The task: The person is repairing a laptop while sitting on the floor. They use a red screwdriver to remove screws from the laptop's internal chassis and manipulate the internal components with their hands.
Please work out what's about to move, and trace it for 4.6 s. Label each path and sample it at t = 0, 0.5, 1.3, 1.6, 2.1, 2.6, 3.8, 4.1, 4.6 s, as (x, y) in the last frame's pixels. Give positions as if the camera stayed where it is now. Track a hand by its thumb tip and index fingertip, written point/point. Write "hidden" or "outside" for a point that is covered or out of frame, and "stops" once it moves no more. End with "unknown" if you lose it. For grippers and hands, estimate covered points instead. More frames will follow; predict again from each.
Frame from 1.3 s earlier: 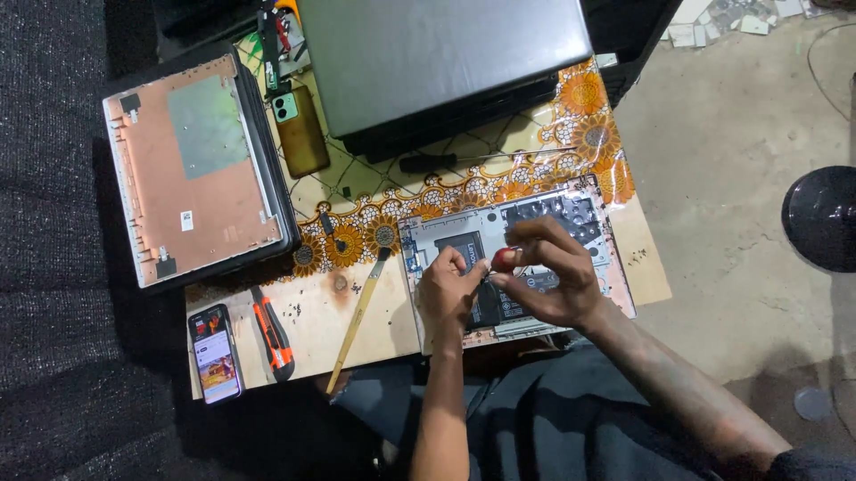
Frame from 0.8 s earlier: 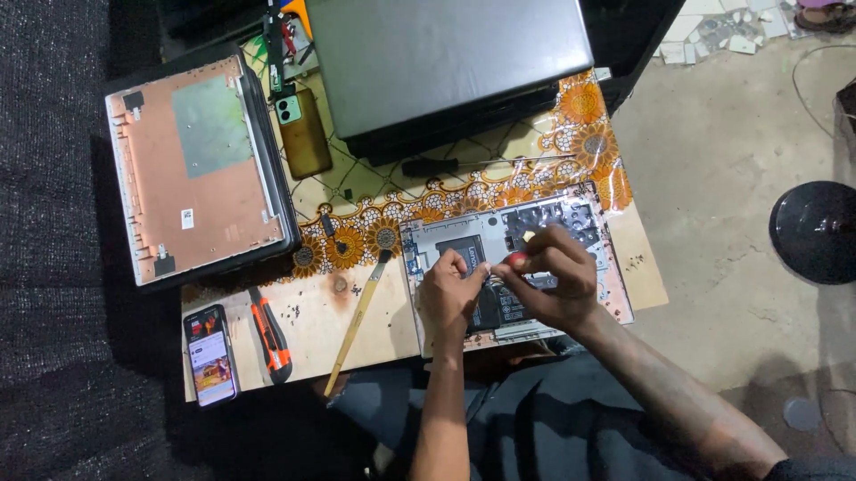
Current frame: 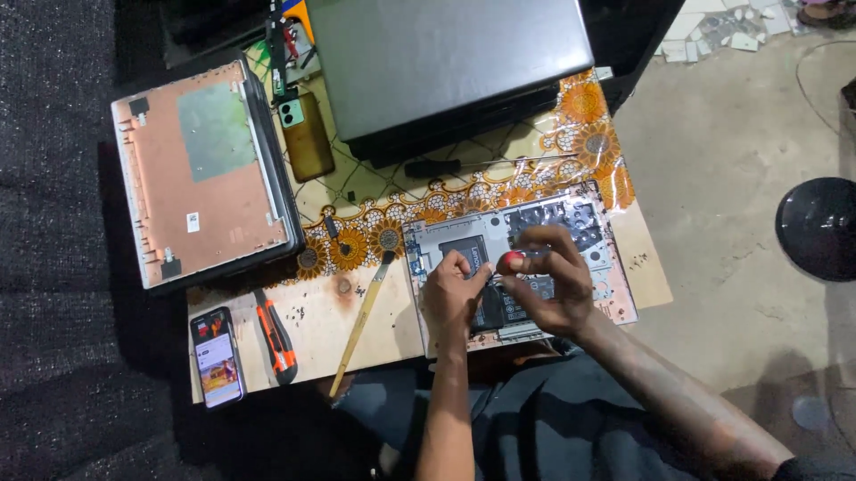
red screwdriver: (507, 265) (510, 269) (509, 272) (519, 274) (601, 284) (602, 299) (586, 298) (584, 299) (578, 300)
left hand: (488, 269)/(469, 281) (489, 269)/(471, 279) (491, 267)/(472, 279) (473, 268)/(463, 282) (469, 293)/(473, 264) (476, 290)/(473, 271) (482, 292)/(487, 272) stops
right hand: (504, 272)/(512, 270) (507, 277)/(512, 279) (498, 276)/(508, 283) (520, 294)/(520, 279) (612, 308)/(679, 290) (611, 324)/(671, 305) (589, 320)/(649, 303) (588, 320)/(647, 305) (582, 325)/(641, 309)

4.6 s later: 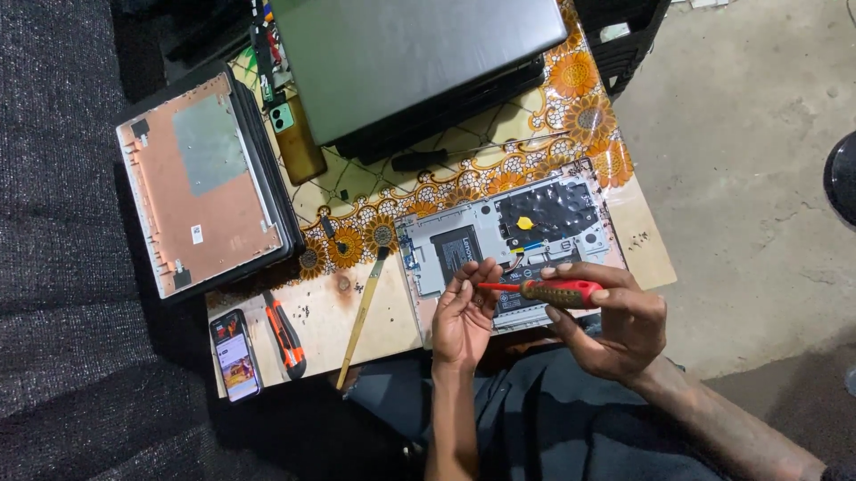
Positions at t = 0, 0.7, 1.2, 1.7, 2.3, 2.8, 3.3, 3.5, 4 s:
red screwdriver: (542, 290) (536, 289) (533, 259) (529, 237) (510, 182) (482, 181) (456, 170) (439, 167) (440, 171)
left hand: (468, 283)/(475, 264) (464, 282)/(475, 264) (469, 279)/(484, 266) (456, 268)/(470, 246) (458, 259)/(466, 234) (458, 245)/(454, 208) (461, 245)/(453, 211) (458, 245)/(450, 210) (466, 249)/(456, 218)
right hand: (550, 313)/(601, 297) (548, 316)/(592, 299) (544, 281)/(578, 250) (542, 256)/(587, 224) (513, 201)/(541, 173) (491, 199)/(496, 175) (471, 187)/(460, 164) (443, 174)/(433, 165) (431, 172)/(441, 165)

